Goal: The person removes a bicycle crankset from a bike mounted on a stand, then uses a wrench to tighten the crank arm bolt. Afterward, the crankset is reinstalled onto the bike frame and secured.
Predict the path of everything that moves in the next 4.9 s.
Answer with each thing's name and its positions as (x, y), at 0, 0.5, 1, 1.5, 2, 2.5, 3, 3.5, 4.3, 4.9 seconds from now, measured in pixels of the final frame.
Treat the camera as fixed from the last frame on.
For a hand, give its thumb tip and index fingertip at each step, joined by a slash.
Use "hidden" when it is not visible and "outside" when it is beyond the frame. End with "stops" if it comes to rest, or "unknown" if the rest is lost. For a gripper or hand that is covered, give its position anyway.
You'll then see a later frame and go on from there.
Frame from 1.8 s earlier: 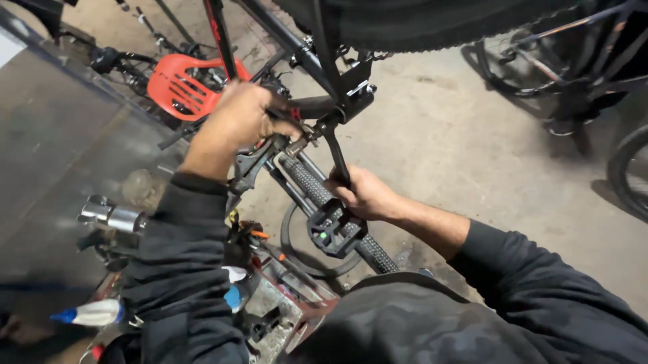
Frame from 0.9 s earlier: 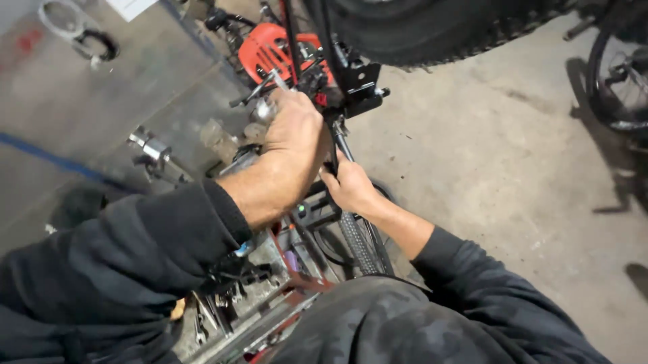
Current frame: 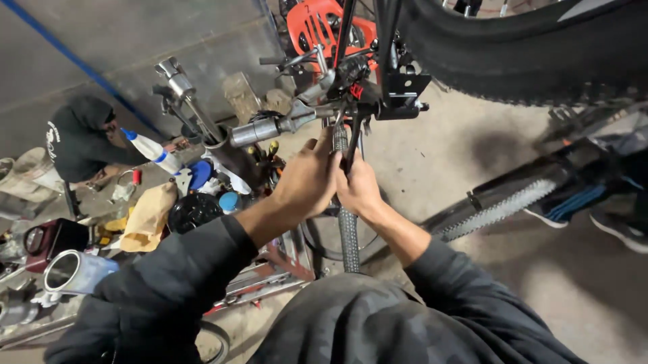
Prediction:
black crank arm with pedal: (348, 160) (338, 182) (341, 177) (340, 165) (338, 183) (345, 169) (345, 164) (341, 171) (344, 166) (341, 162)
silver open-end wrench: (337, 123) (340, 139) (333, 89) (322, 144) (318, 111) (322, 128) (329, 153) (315, 143) stops
left hand: (334, 156)/(330, 128) (342, 137)/(335, 154) (321, 75)/(317, 51) (309, 187)/(311, 151) (315, 119)/(318, 100) (309, 103)/(303, 103) (319, 198)/(315, 163) (308, 167)/(318, 165) (318, 107)/(310, 109) (304, 179)/(302, 176)
right hand: (335, 159)/(340, 165) (336, 184)/(337, 180) (342, 182)/(340, 176) (335, 171)/(337, 162) (331, 185)/(336, 175) (343, 172)/(342, 169) (336, 169)/(338, 161) (337, 177)/(339, 169) (341, 172)/(341, 161) (337, 175)/(339, 165)

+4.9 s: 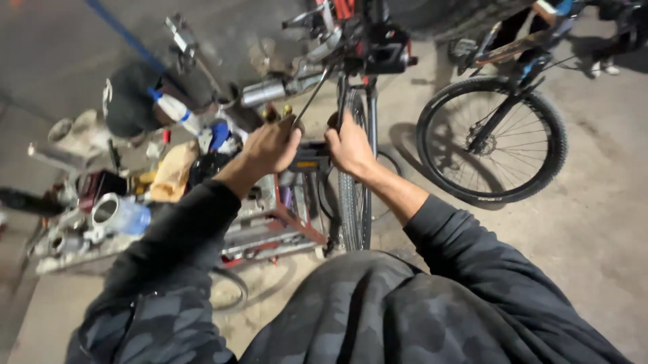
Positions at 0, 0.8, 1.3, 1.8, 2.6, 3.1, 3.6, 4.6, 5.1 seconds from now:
black crank arm with pedal: (334, 121) (332, 138) (324, 124) (325, 117) (328, 117) (330, 109) (321, 99) (333, 96) (333, 103)
silver open-end wrench: (309, 101) (329, 18) (305, 44) (306, 108) (314, 110) (312, 105) (302, 82) (317, 99) (323, 103)
metal crank puller: (326, 69) (330, 79) (331, 66) (321, 72) (321, 77) (321, 80) (308, 69) (319, 76) (323, 80)
left hand: (296, 135)/(296, 133) outside (303, 35)/(254, 37) (297, 138)/(285, 139) (320, 115)/(312, 125) (319, 123)/(309, 128) (298, 112)/(292, 116) (321, 114)/(313, 120) (326, 118)/(317, 122)
right hand: (329, 134)/(333, 125) (330, 139)/(330, 133) (322, 133)/(326, 124) (321, 125)/(325, 128) (336, 106)/(323, 130) (335, 95)/(326, 120) (319, 87)/(313, 110) (334, 98)/(314, 118) (337, 108)/(322, 123)

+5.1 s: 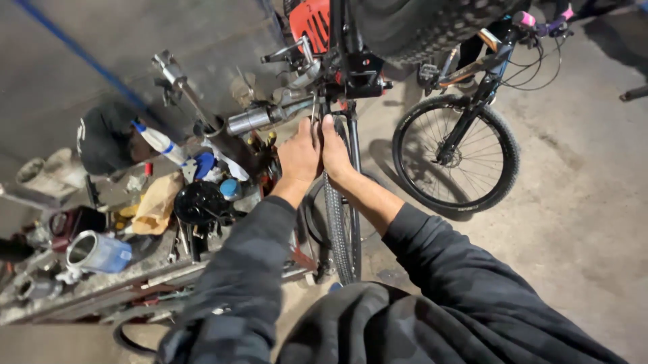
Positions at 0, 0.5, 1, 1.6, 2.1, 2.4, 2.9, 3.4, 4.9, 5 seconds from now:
black crank arm with pedal: (324, 113) (321, 117) (318, 103) (310, 108) (309, 115) (313, 117) (310, 117) (311, 145) (316, 132) (317, 131)
silver open-end wrench: (314, 113) (307, 112) (308, 104) (304, 106) (304, 111) (309, 113) (298, 122) (288, 86) (287, 71) (272, 71)
metal crank puller: (314, 92) (310, 89) (304, 84) (301, 85) (299, 92) (305, 95) hidden hidden (295, 92) (294, 93)
left hand: (318, 127)/(309, 132) (315, 122)/(310, 134) (319, 125)/(308, 121) (313, 130)/(305, 122) (307, 133)/(300, 129) (307, 135)/(301, 129) (306, 145)/(310, 157) (287, 91)/(293, 110) (291, 102)/(297, 95) (287, 93)/(296, 92)
right hand: (328, 116)/(313, 133) (319, 124)/(314, 129) (304, 119)/(303, 116) (303, 123)/(304, 111) (323, 107)/(315, 134) (327, 107)/(315, 127) (290, 120)/(308, 128) (314, 129)/(312, 141) (305, 134)/(319, 131) (306, 131)/(319, 128)

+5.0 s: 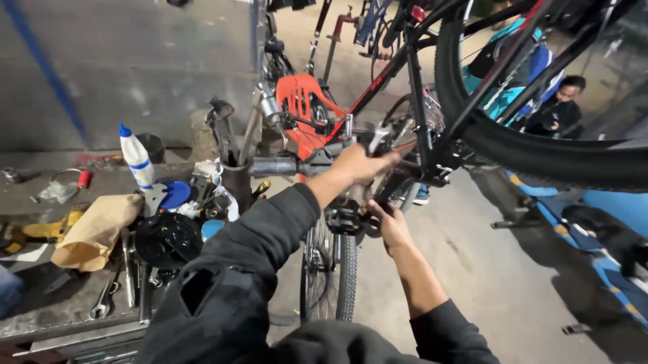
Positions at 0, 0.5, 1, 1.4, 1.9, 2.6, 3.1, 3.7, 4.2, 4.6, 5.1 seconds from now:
black crank arm with pedal: (373, 202) (363, 207) (362, 209) (360, 206) (359, 207) (363, 207) (358, 195) (367, 187) (353, 194) (363, 206) (370, 220)
silver open-end wrench: (376, 142) (377, 151) (366, 156) (371, 153) (358, 147) (361, 147) (384, 156) (382, 169) (356, 185) (381, 193) (375, 192)
metal crank puller: (384, 166) (383, 168) (381, 170) (382, 171) (379, 168) (385, 167) (395, 172) (393, 170) (392, 175) stops
left hand: (396, 167)/(384, 166) (398, 158)/(379, 160) (385, 177)/(376, 175) (379, 172)/(378, 173) (384, 171)/(368, 164) (390, 167)/(368, 160) (398, 173)/(369, 167) (374, 180)/(365, 186) (361, 201)/(350, 180) (384, 208)/(377, 195) (381, 199)/(364, 212)
right hand: (367, 200)/(370, 200) (364, 205)/(360, 206) (365, 204)/(359, 203) (362, 203)/(357, 202) (359, 201)/(354, 202) (365, 203)/(359, 206) (359, 198)/(353, 195) (365, 194)/(362, 190) (354, 190)/(349, 198) (370, 193)/(350, 220) (381, 204)/(366, 223)

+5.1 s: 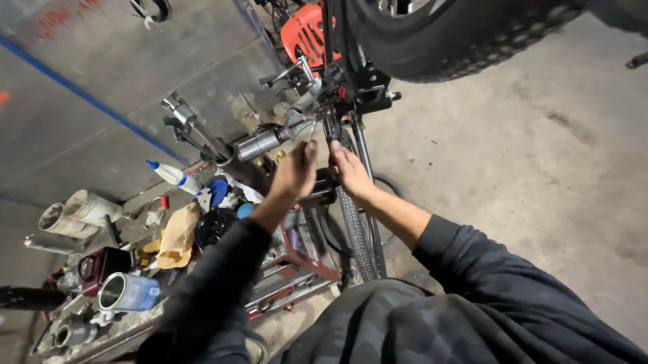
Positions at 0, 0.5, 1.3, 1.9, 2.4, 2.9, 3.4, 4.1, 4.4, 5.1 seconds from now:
black crank arm with pedal: (330, 162) (335, 175) (341, 167) (343, 173) (358, 172) (354, 171) (348, 169) (334, 171) (338, 201) (331, 294)
silver open-end wrench: (311, 138) (317, 122) (304, 145) (321, 137) (318, 155) (340, 153) (352, 147) (347, 149) (294, 198) (223, 354)
metal crank puller: (315, 115) (323, 114) (318, 113) (333, 115) (327, 118) (356, 120) (362, 123) (348, 121) (339, 153) (283, 258)
left hand: (312, 145)/(314, 159) (320, 128)/(315, 130) (291, 178)/(293, 154) (315, 147)/(316, 160) (319, 142)/(333, 162) (332, 139)/(376, 158) (340, 150)/(370, 171) (337, 158)/(355, 180) (289, 208)/(294, 222) outside
right hand: (334, 142)/(330, 166) (343, 142)/(337, 172) (344, 144)/(339, 161) (337, 154)/(339, 168) (343, 157)/(349, 149) (342, 156)/(353, 153) (349, 147)/(350, 154) (323, 153)/(329, 172) (333, 172)/(328, 184) (294, 275)/(305, 301)

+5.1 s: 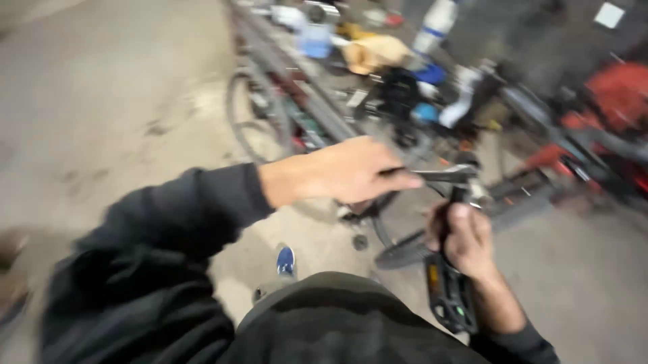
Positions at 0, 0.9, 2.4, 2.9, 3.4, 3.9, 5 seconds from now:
black crank arm with pedal: (454, 243) (98, 229) outside outside outside outside hidden
silver open-end wrench: (425, 175) (52, 203) outside outside outside outside hidden
metal crank puller: (475, 186) (72, 164) outside outside outside outside hidden
left hand: (413, 184)/(373, 188) (56, 223)/(87, 219) outside outside outside outside unknown
right hand: (463, 203)/(428, 216) (72, 193)/(74, 192) outside outside outside outside unknown

